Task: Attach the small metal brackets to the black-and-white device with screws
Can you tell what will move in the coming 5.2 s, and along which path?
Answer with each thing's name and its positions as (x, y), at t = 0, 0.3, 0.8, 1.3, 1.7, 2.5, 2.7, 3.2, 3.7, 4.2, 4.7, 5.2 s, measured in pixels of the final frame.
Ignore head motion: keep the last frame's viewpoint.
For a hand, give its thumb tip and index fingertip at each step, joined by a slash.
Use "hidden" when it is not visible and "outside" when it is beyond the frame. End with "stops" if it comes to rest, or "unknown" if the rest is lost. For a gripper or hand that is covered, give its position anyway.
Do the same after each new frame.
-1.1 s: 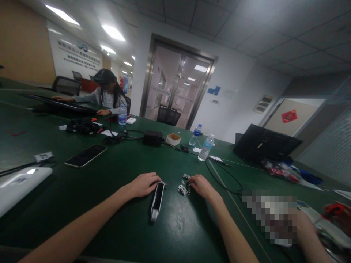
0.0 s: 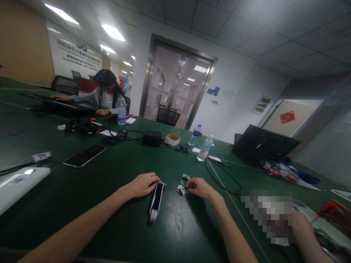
right hand: (190, 190)/(186, 189) (189, 189)/(187, 189) (170, 186)/(167, 185) (169, 187)/(166, 186) (168, 187)/(166, 185) stops

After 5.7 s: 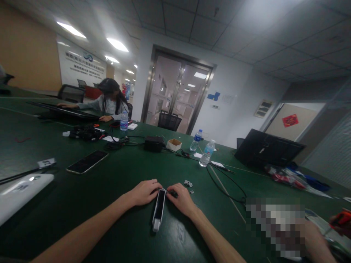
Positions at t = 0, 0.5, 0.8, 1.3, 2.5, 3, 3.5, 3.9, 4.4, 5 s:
left hand: (159, 191)/(163, 191) (160, 191)/(164, 190) (161, 191)/(165, 190) (160, 192)/(165, 191) (161, 192)/(165, 190) (161, 192)/(165, 190) (161, 191)/(164, 188) (165, 191)/(167, 190) (167, 197)/(170, 196) (157, 188)/(161, 187)
right hand: (167, 194)/(167, 193) (193, 182)/(191, 183) (195, 192)/(191, 192) (194, 193)/(192, 193) (194, 198)/(192, 198) (192, 203)/(191, 202) (192, 197)/(191, 196) (172, 193)/(170, 194) (169, 195)/(171, 193) (192, 194)/(189, 194)

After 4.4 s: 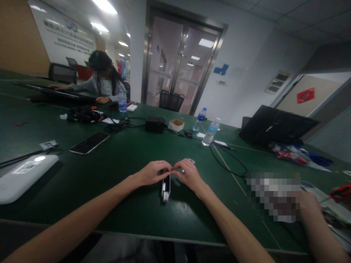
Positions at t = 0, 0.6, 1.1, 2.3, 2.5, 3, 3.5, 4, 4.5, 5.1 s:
small metal washer: hidden hidden hidden hidden hidden hidden hidden (166, 160) (166, 159) (153, 167)
left hand: (169, 174)/(172, 173) (159, 166)/(163, 165) (160, 168)/(162, 167) (160, 168)/(163, 167) (161, 168)/(164, 167) (165, 169)/(167, 167) (164, 169)/(166, 168) (155, 164)/(156, 164) (161, 161)/(166, 158) (153, 166)/(152, 167)
right hand: (171, 172)/(173, 170) (193, 171)/(190, 170) (189, 175)/(187, 175) (175, 170)/(173, 168) (174, 170)/(173, 169) (170, 169)/(168, 168) (169, 171)/(166, 169) (176, 167)/(174, 166) (174, 167)/(172, 167) (174, 169)/(172, 169)

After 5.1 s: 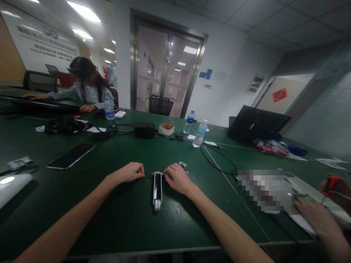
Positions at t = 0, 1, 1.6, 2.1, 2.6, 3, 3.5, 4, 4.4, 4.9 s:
small metal washer: (144, 175) (151, 174) (154, 174) hidden hidden hidden hidden hidden hidden hidden
small metal nut: hidden hidden hidden hidden hidden (187, 175) (175, 171) (160, 174) (160, 174) (155, 171)
left hand: (143, 174)/(143, 176) (152, 175)/(151, 174) (155, 175)/(155, 172) (153, 175)/(155, 172) (153, 174)/(153, 172) (152, 175)/(153, 171) (154, 170)/(155, 167) (159, 176)/(161, 173) (159, 176)/(161, 173) (154, 173)/(155, 172)
right hand: (166, 175)/(164, 175) (165, 175)/(164, 176) (165, 175)/(164, 175) (186, 166)/(184, 167) (191, 171)/(186, 171) (189, 175)/(188, 176) (176, 170)/(175, 171) (162, 174)/(161, 174) stops

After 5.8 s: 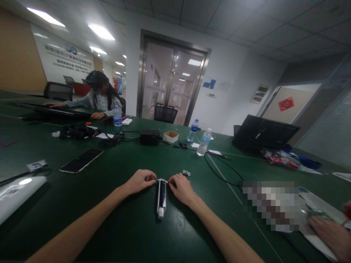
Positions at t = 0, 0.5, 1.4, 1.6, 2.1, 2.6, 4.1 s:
left hand: (156, 181)/(157, 180) (158, 181)/(158, 181) (157, 182)/(158, 180) (156, 182)/(157, 179) (156, 181)/(157, 178) (156, 178)/(159, 173) (151, 179)/(154, 180)
right hand: (170, 183)/(169, 184) (170, 182)/(169, 182) (188, 178)/(187, 180) (191, 181)/(189, 181) (191, 183)/(188, 180) (184, 179)/(183, 179) (172, 181)/(172, 182)

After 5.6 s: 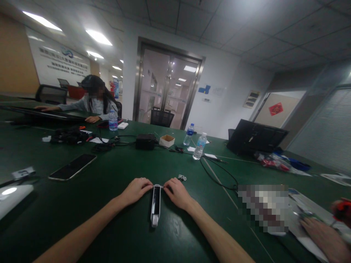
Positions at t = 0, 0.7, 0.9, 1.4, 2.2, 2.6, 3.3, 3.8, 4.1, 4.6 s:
left hand: (152, 185)/(154, 188) (151, 186)/(153, 185) (150, 185)/(152, 185) (150, 186)/(152, 185) (157, 190)/(161, 185) (157, 188)/(159, 186) (147, 185)/(151, 185) (150, 188)/(151, 187) stops
right hand: (165, 189)/(164, 190) (181, 184)/(177, 183) (182, 184)/(178, 184) (182, 183)/(179, 183) (164, 185)/(163, 189) (161, 187)/(160, 189) (167, 189)/(165, 189) stops

